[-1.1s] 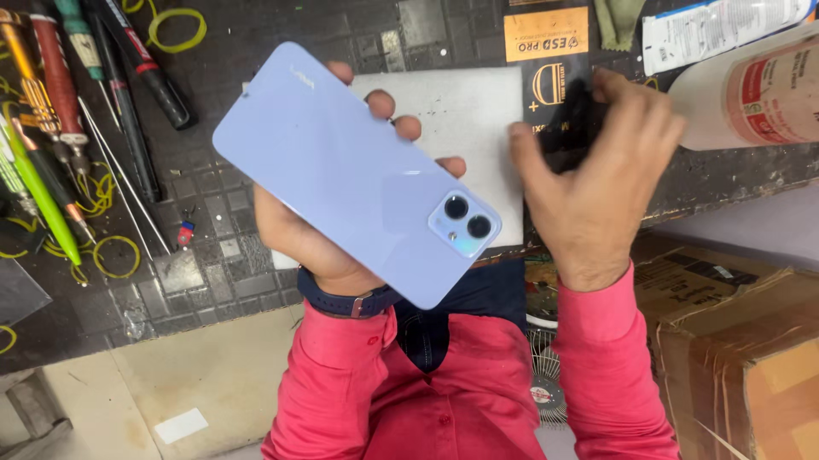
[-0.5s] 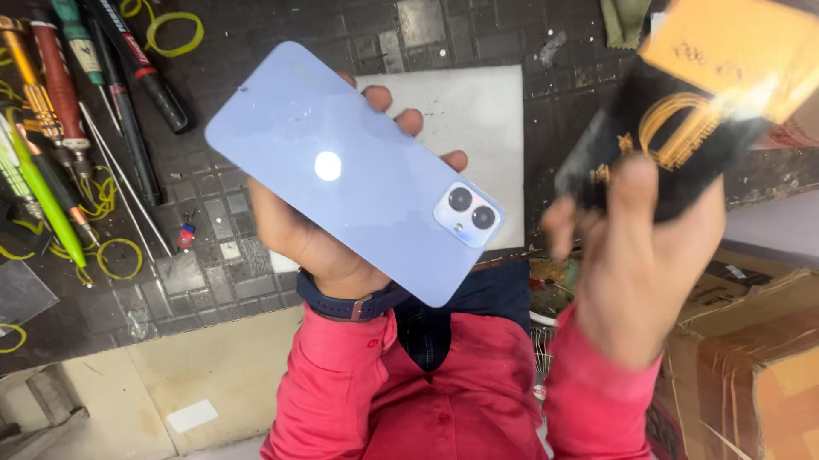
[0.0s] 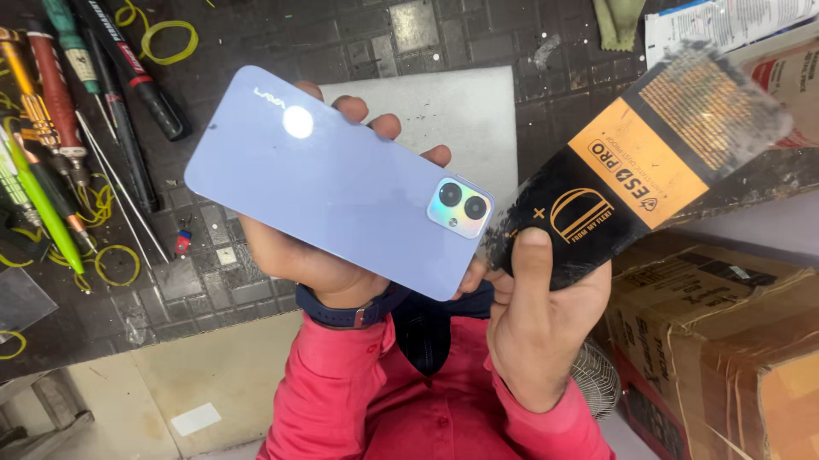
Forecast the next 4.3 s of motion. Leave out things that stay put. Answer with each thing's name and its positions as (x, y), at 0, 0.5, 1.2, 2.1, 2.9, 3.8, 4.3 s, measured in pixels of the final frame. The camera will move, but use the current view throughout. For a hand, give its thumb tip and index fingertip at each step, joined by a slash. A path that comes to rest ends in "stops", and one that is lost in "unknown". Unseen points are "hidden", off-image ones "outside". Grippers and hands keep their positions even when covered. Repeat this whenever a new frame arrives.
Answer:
lavender smartphone: (339, 183) (352, 193) (357, 188) (361, 197) (356, 191) stops
lavender phone back cover: (339, 183) (352, 193) (357, 188) (361, 199) (356, 192) (347, 188) (351, 188)
black and orange ESD Pro plastic sheet: (636, 166) (637, 158) (635, 132) (653, 133) (635, 137) (623, 147) (596, 173)
left hand: (238, 181)/(311, 101) (263, 181)/(325, 124) (278, 174)/(336, 110) (294, 191)/(354, 154) (309, 173)/(370, 161) (297, 169)/(363, 145) (297, 171)/(356, 149)
right hand: (532, 232)/(533, 216) (526, 224)/(536, 205) (531, 207)/(532, 231) (540, 218)/(534, 240) (526, 217)/(523, 235) (523, 206)/(514, 231) (510, 237)/(508, 243)

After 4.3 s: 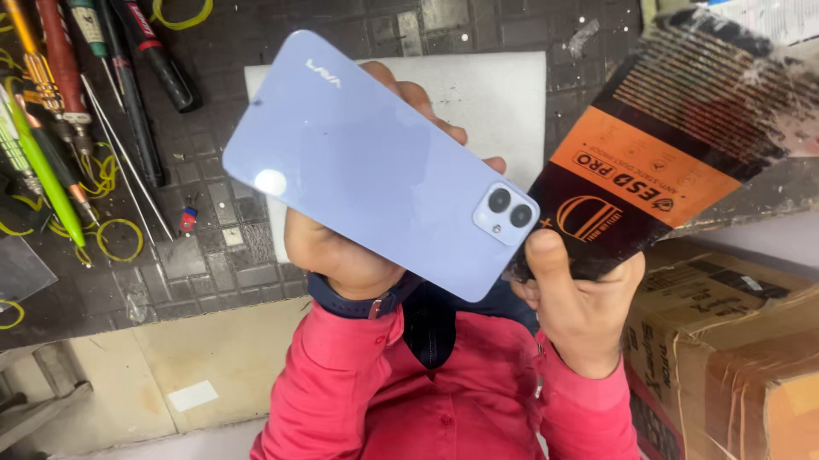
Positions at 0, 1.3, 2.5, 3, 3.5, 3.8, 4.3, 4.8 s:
lavender smartphone: (380, 166) (392, 182) (393, 176) (366, 155) (338, 163) (359, 159) (381, 147) (384, 139)
lavender phone back cover: (380, 166) (380, 206) (393, 178) (366, 155) (333, 141) (382, 119) (475, 101) (492, 86)
black and orange ESD Pro plastic sheet: (646, 166) (689, 319) (692, 195) (635, 121) (604, 76) (586, 55) stops
left hand: (324, 145)/(388, 123) (373, 170)/(411, 179) (329, 189)/(427, 160) (314, 155)/(387, 112) (302, 161)/(346, 101) (366, 148)/(397, 108) (414, 121)/(409, 117) (417, 127)/(390, 105)
right hand: (541, 228)/(537, 234) (552, 298)/(548, 296) (581, 244)/(571, 255) (576, 205)/(553, 213) (593, 150)/(602, 171) (502, 186)/(529, 137) (540, 147)/(510, 128) (549, 138)/(530, 118)

